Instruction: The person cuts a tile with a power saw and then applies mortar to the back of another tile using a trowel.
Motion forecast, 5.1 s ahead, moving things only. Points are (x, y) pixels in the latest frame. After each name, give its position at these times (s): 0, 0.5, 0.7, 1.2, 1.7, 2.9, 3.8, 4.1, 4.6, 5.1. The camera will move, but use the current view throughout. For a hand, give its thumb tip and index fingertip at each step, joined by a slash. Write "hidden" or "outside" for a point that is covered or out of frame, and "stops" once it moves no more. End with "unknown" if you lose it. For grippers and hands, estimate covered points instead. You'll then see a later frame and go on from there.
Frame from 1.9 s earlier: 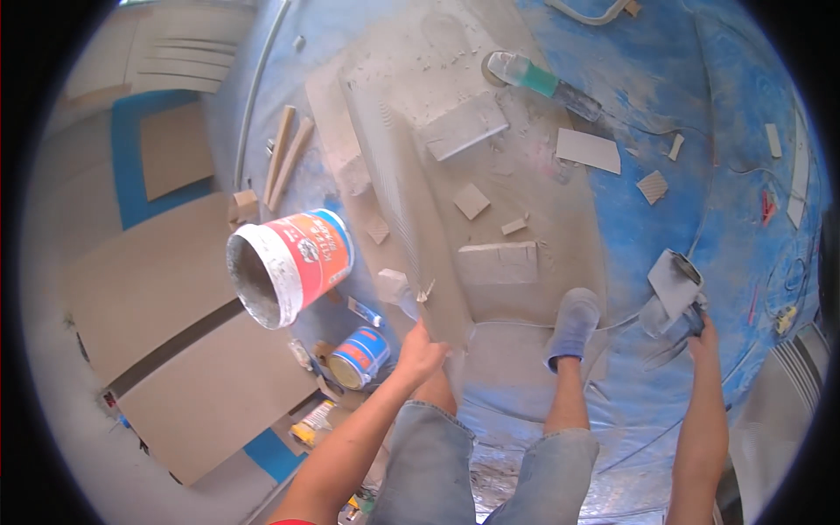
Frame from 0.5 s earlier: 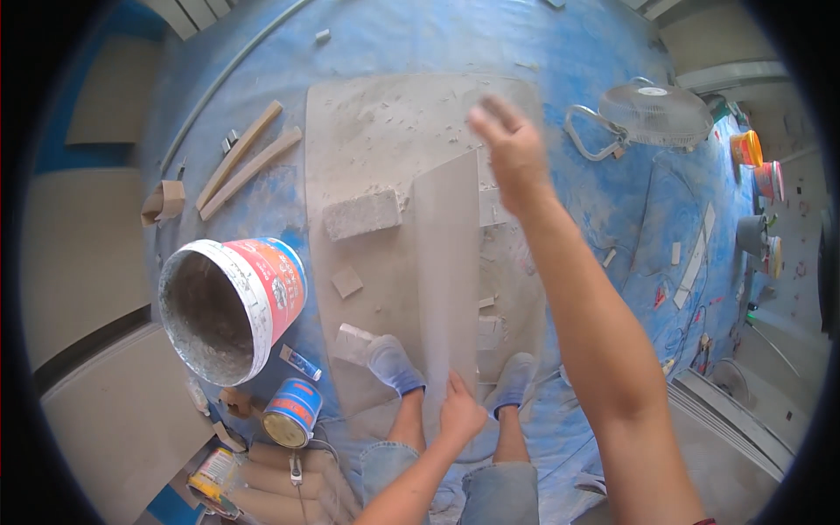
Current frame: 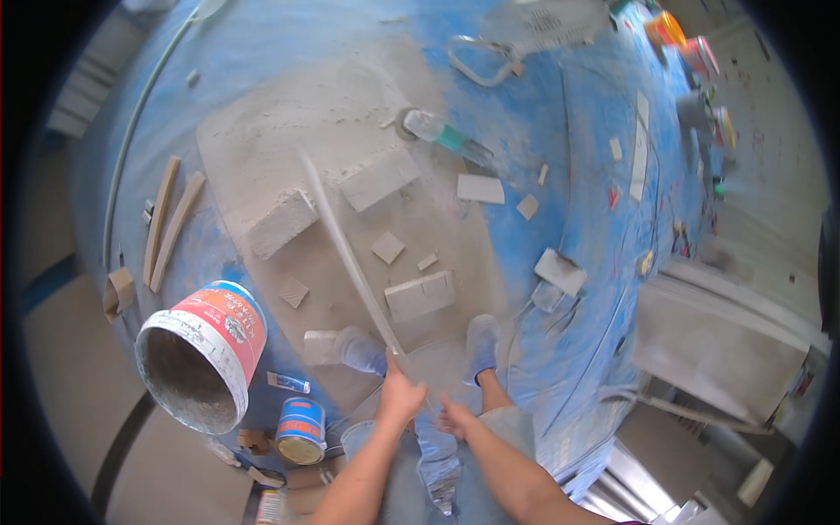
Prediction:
large beige tile with ribbed back: (361, 289) (369, 304) (358, 303) (661, 406) (746, 343) hidden hidden hidden (769, 148) (775, 117)
left hand: (418, 386)/(388, 355) (329, 262)/(318, 266) (294, 280)/(287, 270) outside/(633, 521) (755, 340)/(755, 314) (610, 69)/(600, 65) (698, 128)/(689, 126) (663, 80)/(651, 76) (657, 15)/(650, 16) (695, 32)/(689, 31)
right hand: (443, 391)/(434, 408) (400, 385)/(386, 390) (402, 392)/(384, 400) (633, 462)/(610, 456) (717, 427)/(707, 418) (755, 210)/(746, 205) (782, 206)/(776, 204) (781, 193)/(773, 194) (788, 182)/(774, 179) (792, 148)/(786, 155)

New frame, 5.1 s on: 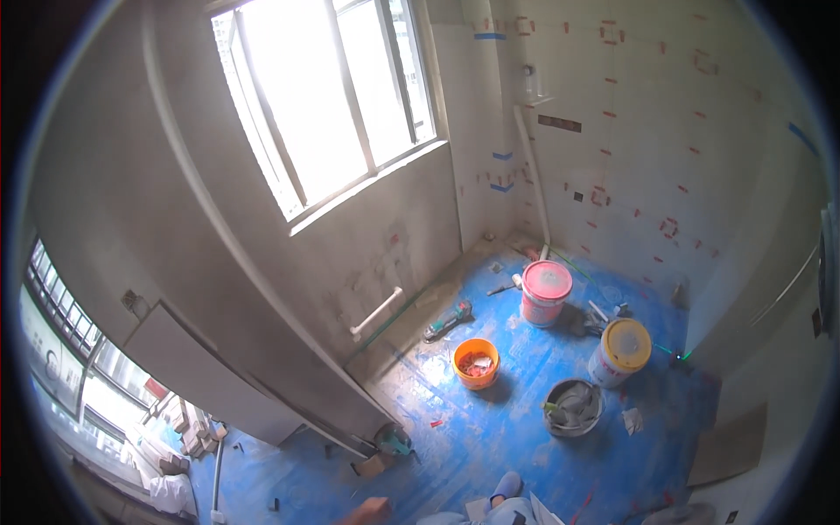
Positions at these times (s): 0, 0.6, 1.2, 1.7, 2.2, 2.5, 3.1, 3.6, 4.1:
large beige tile with ribbed back: (541, 513) (576, 389) (552, 295) (550, 222) (511, 207) (492, 196) (467, 207) (448, 194) (511, 194)
left hand: (392, 511)/(391, 511) (526, 376)/(530, 396) (503, 321)/(510, 330) (497, 269)/(503, 277) (481, 240)/(484, 248) (473, 231)/(475, 239) (471, 241)/(471, 244) (471, 219)/(472, 226) (484, 219)/(485, 228)
right hand: outside (621, 415)/(608, 412) (587, 291)/(574, 298) (586, 223)/(576, 232) (553, 205)/(549, 203) (538, 186)/(533, 191) (543, 202)/(536, 204) (540, 198)/(531, 200) (560, 210)/(554, 212)

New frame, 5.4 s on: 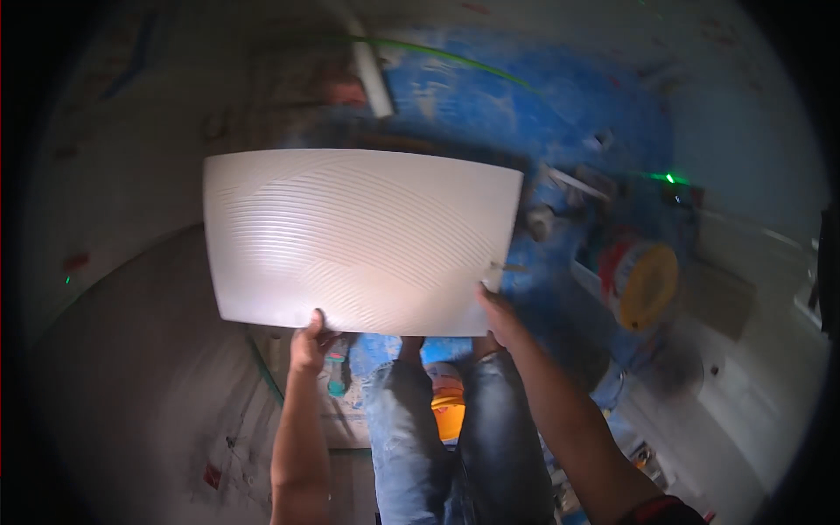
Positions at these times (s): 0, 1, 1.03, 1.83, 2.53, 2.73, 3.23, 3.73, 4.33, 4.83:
large beige tile with ribbed back: (361, 243) (390, 241) stops
trowel with green handle: hidden (570, 404) (569, 403) (566, 389) (582, 381) (574, 383) (572, 405) (535, 351) (393, 278) (358, 256)
left hand: (324, 309)/(335, 313) (415, 426)/(386, 411) (423, 430)/(391, 412) (421, 441)/(395, 424) (419, 436)/(396, 428) (416, 433)/(397, 415) (435, 435)/(412, 418) (431, 430)/(406, 411) (442, 432)/(412, 415) (404, 404)/(387, 391)
right hand: (489, 286)/(478, 288) (562, 402)/(558, 409) (566, 398)/(555, 404) (564, 385)/(557, 386) (580, 382)/(569, 387) (571, 389)/(562, 393) (564, 417)/(558, 424) (529, 373)/(534, 372) (384, 304)/(396, 299) (522, 406)/(525, 400)

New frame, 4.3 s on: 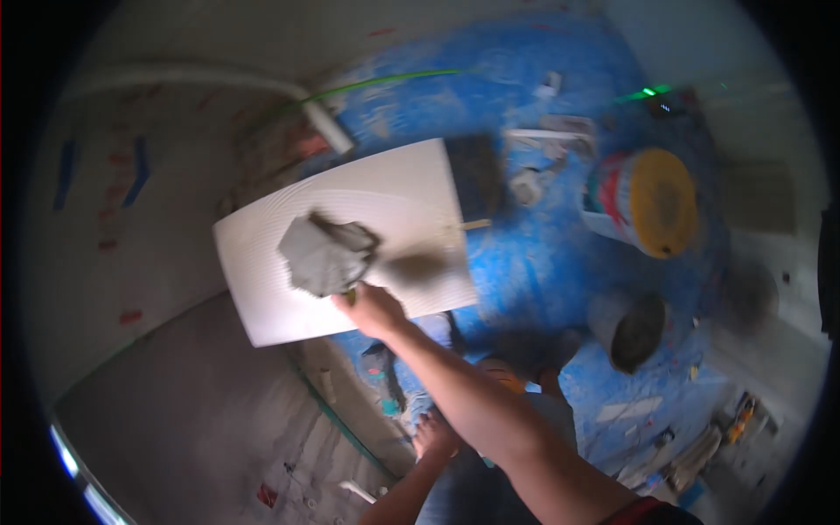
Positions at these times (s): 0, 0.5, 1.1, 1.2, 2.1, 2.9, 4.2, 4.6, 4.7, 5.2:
trowel with green handle: (341, 276) (324, 277) (324, 277) (324, 277) (324, 277) (324, 277) (324, 277) (324, 277) (324, 277) (317, 272)
round floor fan with brown blades: (745, 295) (745, 295) (745, 295) (745, 295) (736, 300) (729, 311) (729, 302) stops
left hand: (462, 426)/(430, 415) (424, 407)/(405, 398) (560, 390)/(544, 373) (583, 390)/(563, 378) (609, 410)/(602, 417) (607, 409)/(600, 415) (551, 438)/(549, 442) (529, 414)/(507, 423) (521, 409)/(472, 425) (434, 422)/(393, 415)
right hand: (332, 296)/(354, 294) (563, 382)/(565, 375) (651, 379)/(644, 382) (651, 379)/(647, 382) (681, 292)/(683, 294) (674, 312)/(678, 311) (595, 333)/(592, 333) (511, 284)/(508, 288) (469, 279)/(470, 280) (318, 293)/(353, 324)

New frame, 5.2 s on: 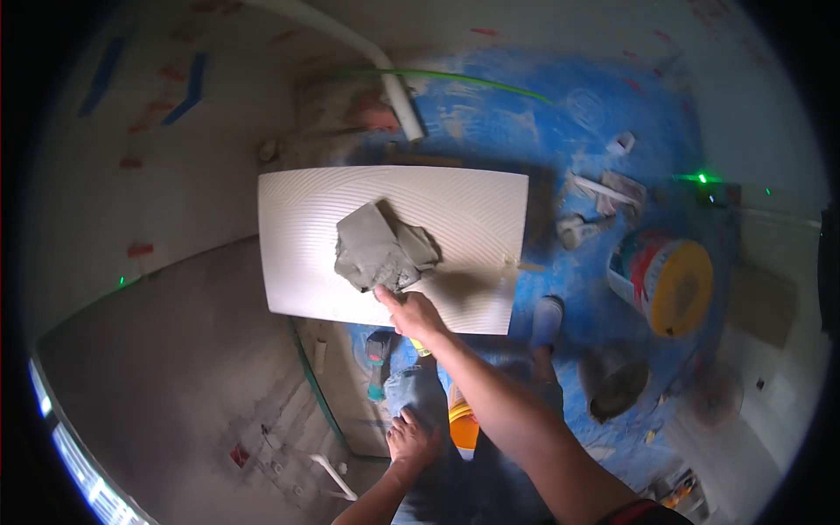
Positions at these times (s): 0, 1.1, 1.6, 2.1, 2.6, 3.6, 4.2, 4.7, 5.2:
trowel with green handle: (383, 269) (618, 397) (602, 390) (604, 392) (599, 418) (400, 274) (616, 406) (605, 387) (601, 397)
left hand: (438, 428)/(401, 412) (415, 445)/(387, 423) (435, 440)/(406, 414) (397, 423)/(384, 390) (414, 417)/(392, 392) (399, 421)/(370, 406) (409, 426)/(379, 407) (408, 438)/(383, 415) (411, 434)/(388, 409)
right hand: (377, 289)/(397, 324) (613, 404)/(614, 409) (602, 392)/(595, 394) (607, 394)/(599, 394) (597, 422)/(589, 423) (400, 316)/(422, 312) (612, 415)/(606, 426) (605, 389)/(598, 395) (601, 400)/(594, 400)

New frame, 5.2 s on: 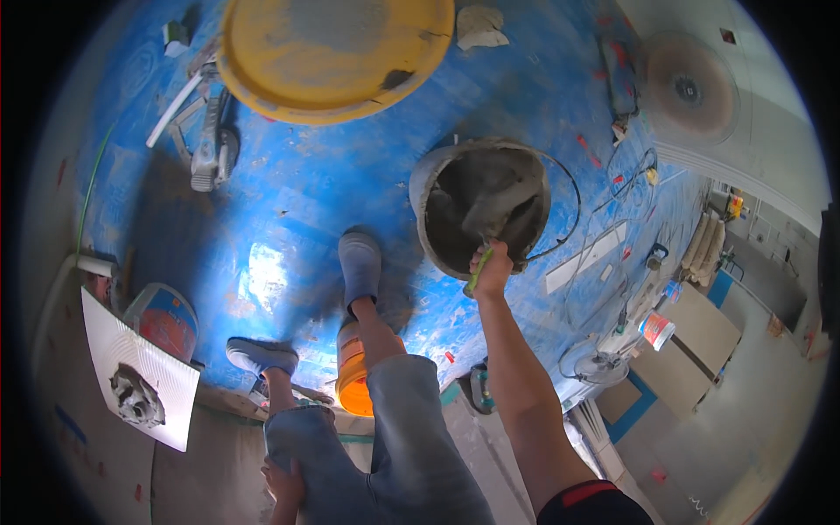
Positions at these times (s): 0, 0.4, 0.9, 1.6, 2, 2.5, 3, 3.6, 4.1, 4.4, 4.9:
large beige tile with ribbed back: (135, 378) (135, 378) (135, 378) (135, 378) (165, 347) (164, 343) (163, 343) (159, 352) (156, 361) (145, 376) (145, 379)
trowel with green handle: (487, 236) (495, 290) (199, 410) (235, 343) (250, 360) (286, 416) (239, 357) (246, 366) (169, 436) (159, 434) (157, 414)
left hand: (296, 464)/(265, 457) (298, 461)/(273, 458) (284, 466)/(268, 459) (194, 449)/(197, 449) (157, 422)/(159, 427) (157, 414)/(160, 421) (158, 415)/(159, 421) (159, 413)/(161, 421) (172, 411)/(161, 414) (151, 428)/(162, 416) (172, 441)/(180, 423)
right hand: (493, 238)/(483, 246) (504, 309)/(495, 315) (221, 445)/(230, 433) (245, 373)/(253, 359) (253, 368)/(246, 359) (291, 424)/(274, 409) (253, 393)/(261, 391) (277, 400)/(284, 389) (175, 453)/(193, 454) (166, 444)/(184, 454) (154, 426)/(175, 427)

